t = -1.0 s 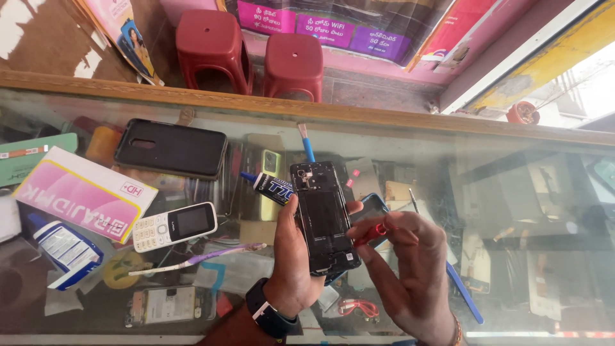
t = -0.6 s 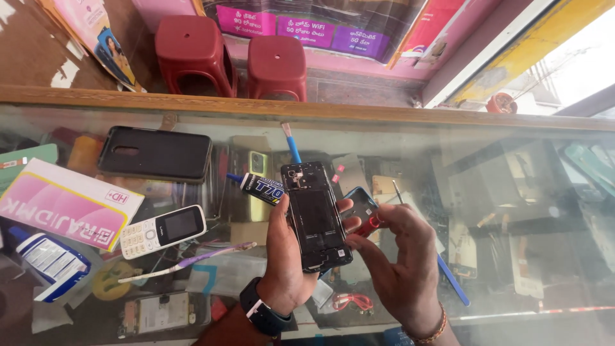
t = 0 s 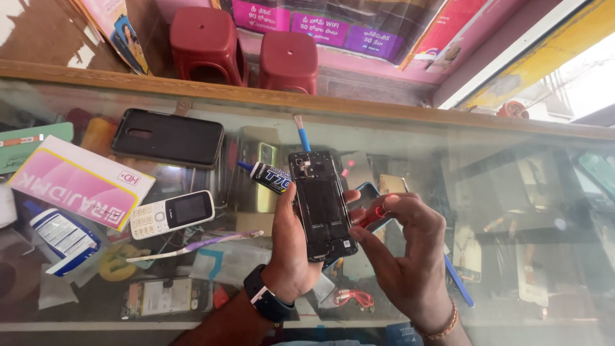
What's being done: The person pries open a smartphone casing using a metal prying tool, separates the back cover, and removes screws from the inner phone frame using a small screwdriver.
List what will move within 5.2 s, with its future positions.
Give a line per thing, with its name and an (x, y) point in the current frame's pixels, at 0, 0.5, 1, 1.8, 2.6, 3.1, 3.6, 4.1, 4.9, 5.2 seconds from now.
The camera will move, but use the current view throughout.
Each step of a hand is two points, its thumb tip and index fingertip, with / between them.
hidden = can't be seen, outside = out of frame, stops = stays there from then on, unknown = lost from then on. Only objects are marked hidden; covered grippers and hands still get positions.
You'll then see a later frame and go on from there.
small red screwdriver: (369, 216) (368, 216) (382, 221) (371, 227) (363, 225) (364, 224) (363, 228) (362, 222) (389, 220) (386, 222)
right hand: (359, 233)/(392, 200) (358, 235)/(390, 196) (369, 240)/(413, 200) (358, 239)/(398, 210) (357, 242)/(382, 207) (354, 242)/(389, 204) (359, 242)/(389, 206) (359, 234)/(388, 201) (383, 235)/(422, 199) (379, 236)/(415, 202)

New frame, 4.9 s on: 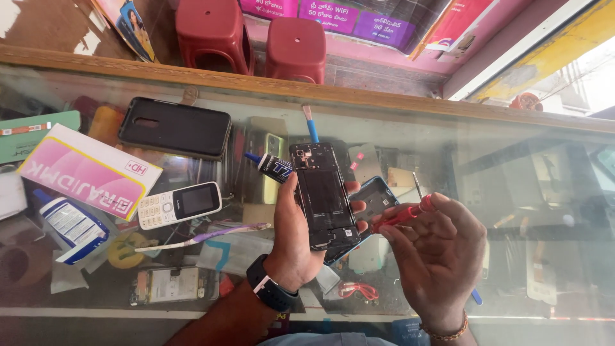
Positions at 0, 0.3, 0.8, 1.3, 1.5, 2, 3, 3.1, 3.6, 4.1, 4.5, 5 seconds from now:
small red screwdriver: (401, 215) (397, 217) (387, 223) (387, 220) (385, 222) (391, 220) (393, 210) (398, 208) (397, 205) (386, 218) (389, 211) (388, 210)
right hand: (393, 230)/(436, 194) (389, 231)/(429, 197) (379, 235)/(410, 202) (378, 241)/(418, 198) (384, 234)/(416, 197) (376, 231)/(417, 197) (388, 226)/(428, 185) (391, 223)/(434, 185) (388, 219)/(432, 186) (372, 227)/(416, 195) (382, 229)/(424, 191) (383, 225)/(417, 188)

